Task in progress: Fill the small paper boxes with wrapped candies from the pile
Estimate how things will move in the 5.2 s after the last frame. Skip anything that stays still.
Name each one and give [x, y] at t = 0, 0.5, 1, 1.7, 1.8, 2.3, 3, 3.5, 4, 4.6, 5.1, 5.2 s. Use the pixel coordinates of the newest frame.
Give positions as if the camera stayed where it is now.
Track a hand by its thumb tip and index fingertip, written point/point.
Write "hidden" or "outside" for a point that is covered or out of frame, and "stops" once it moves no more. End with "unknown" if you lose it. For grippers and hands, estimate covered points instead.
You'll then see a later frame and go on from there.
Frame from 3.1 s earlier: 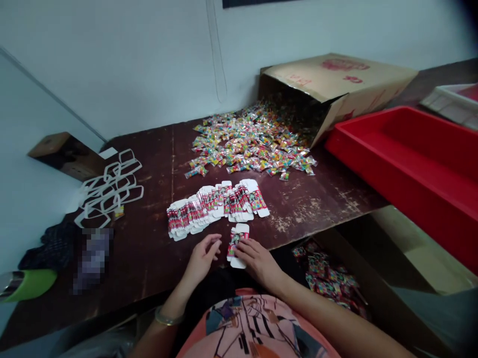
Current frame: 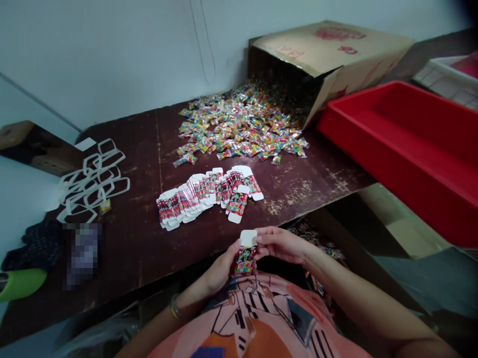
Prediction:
small colorful paper box: [246, 259] [241, 261] [238, 261] [214, 227] [223, 225] [246, 236] [241, 244] [241, 243] [240, 247] [237, 256] stops
wrapped candy: [301, 153] [301, 153] [301, 153] [277, 184] [275, 187] [252, 217] hidden hidden hidden hidden hidden hidden
right hand: [257, 239]/[251, 240] [241, 243]/[238, 252] [250, 252]/[237, 243] [280, 200]/[282, 188] [277, 207]/[278, 193] [253, 215]/[253, 216] [246, 232]/[244, 228] [246, 234]/[243, 229] [246, 235]/[238, 239] [246, 243]/[238, 244] [247, 243]/[241, 243] [247, 242]/[242, 243]

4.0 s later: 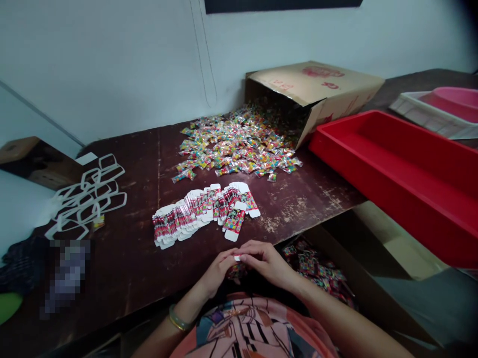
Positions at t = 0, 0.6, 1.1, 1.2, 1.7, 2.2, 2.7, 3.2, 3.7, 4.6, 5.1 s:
small colorful paper box: [238, 267] [234, 278] [236, 280] [236, 275] [248, 268] hidden hidden hidden hidden hidden hidden
small colorful paper box: [235, 221] [235, 221] [235, 221] [235, 221] [235, 221] [231, 221] [241, 244] [229, 257] [235, 261] [240, 277] [244, 281]
left hand: [240, 258]/[248, 258] [242, 287]/[248, 274] [242, 286]/[250, 273] [243, 286]/[251, 272] [249, 275]/[253, 254] [216, 241]/[218, 237] [216, 238]/[222, 240] unknown
right hand: [243, 255]/[235, 259] [243, 264]/[235, 264] [244, 263]/[238, 263] [245, 263]/[239, 263] [263, 253]/[254, 249] [230, 241]/[226, 226] [245, 263]/[234, 256] [231, 265]/[233, 256] [242, 268]/[243, 268] [252, 258]/[246, 256] [246, 270]/[241, 265]

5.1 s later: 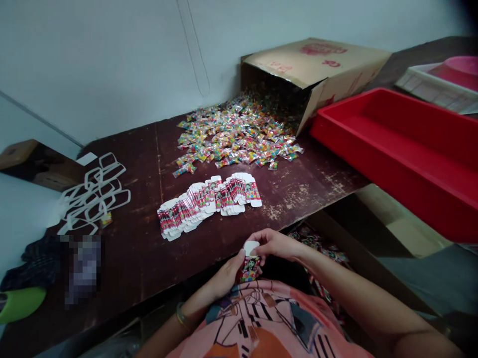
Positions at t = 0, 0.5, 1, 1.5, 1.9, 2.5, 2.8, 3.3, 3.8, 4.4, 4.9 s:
small colorful paper box: [249, 266] [246, 266] [240, 263] [211, 245] [229, 235] [230, 241] [233, 246] [234, 247] [234, 249] [295, 242] hidden
wrapped candy: [273, 165] [273, 165] [273, 165] [273, 165] [267, 184] [230, 228] hidden hidden hidden hidden hidden
left hand: [247, 254]/[258, 263] [244, 264]/[254, 252] [241, 253]/[245, 246] [217, 254]/[220, 243] [233, 230]/[236, 230] [242, 251]/[240, 236] [245, 255]/[244, 243] [234, 234]/[245, 237] [233, 237]/[245, 236] [247, 245]/[254, 240] [238, 247]/[246, 245]
right hand: [250, 255]/[245, 252] [245, 251]/[243, 254] [260, 205]/[252, 202] [270, 204]/[267, 194] [267, 203]/[264, 188] [240, 229]/[240, 230] [241, 238]/[240, 240] [244, 237]/[241, 234] [238, 238]/[230, 235] [278, 230]/[273, 235] [255, 200]/[250, 200]

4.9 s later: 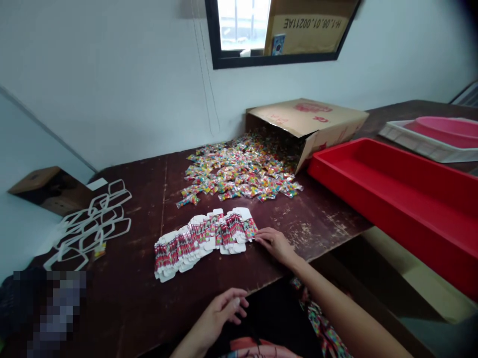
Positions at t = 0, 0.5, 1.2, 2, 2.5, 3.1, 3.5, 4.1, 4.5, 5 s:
small colorful paper box: [250, 229] [237, 294] [244, 304] [243, 325] [237, 326] [210, 325] [234, 283] [240, 296] [240, 298] [243, 292]
left hand: [239, 297]/[248, 294] [247, 302]/[247, 299] [243, 291]/[245, 299] [241, 308]/[251, 317] [241, 330]/[249, 299] [210, 334]/[214, 320] [240, 283]/[241, 276] [238, 281]/[248, 283] [236, 281]/[248, 283] [243, 296]/[248, 286]
right hand: [258, 239]/[253, 238] [244, 289]/[240, 278] [253, 287]/[252, 277] [244, 311]/[242, 312] [241, 321]/[232, 318] [280, 212]/[279, 204] [269, 297]/[257, 285] [253, 273]/[247, 270] [252, 282]/[245, 279] [248, 291]/[238, 285]

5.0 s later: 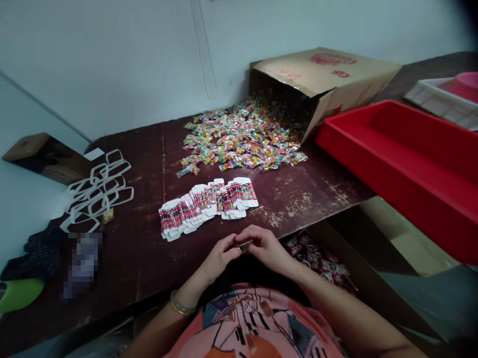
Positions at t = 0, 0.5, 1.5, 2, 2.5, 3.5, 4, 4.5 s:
small colorful paper box: [249, 193] [249, 193] [244, 190] [232, 238] [235, 249] [239, 272] [236, 270] [214, 243]
left hand: [241, 251]/[246, 244] [241, 253]/[248, 242] [241, 242]/[246, 241] [242, 255]/[244, 244] [244, 249]/[241, 246] [237, 263]/[241, 245] [238, 267]/[239, 239] [221, 249]/[221, 240]
right hand: [245, 247]/[237, 242] [242, 240]/[237, 238] [248, 196]/[245, 195] [236, 245]/[234, 238] [241, 252]/[239, 243] [238, 260]/[233, 260] [250, 240]/[240, 237] [279, 187]/[276, 179]

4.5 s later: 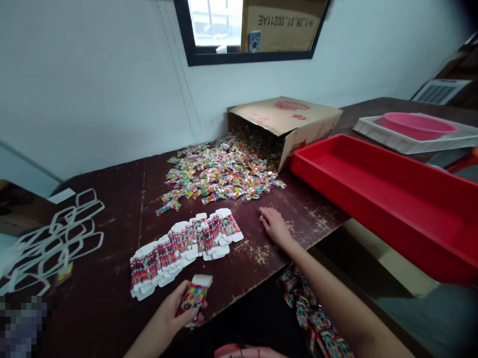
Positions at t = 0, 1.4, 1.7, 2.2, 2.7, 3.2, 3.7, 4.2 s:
small colorful paper box: [194, 298] [211, 316] [216, 309] hidden hidden hidden hidden hidden
small colorful paper box: [232, 226] [232, 226] [232, 226] [232, 226] [210, 288] [219, 311] [224, 324] [228, 340]
left hand: [202, 307]/[203, 292] [223, 293]/[232, 291] [230, 302]/[234, 288] [226, 289]/[234, 284] [217, 288]/[226, 274] [234, 327]/[231, 320] [222, 297]/[235, 316] [227, 328]/[240, 325]
right hand: [264, 219]/[260, 211] [223, 297]/[217, 297] [228, 289]/[222, 286] [250, 266]/[243, 259] [226, 317]/[218, 312] [223, 310]/[224, 307] [230, 307]/[233, 291] [222, 335]/[223, 329]

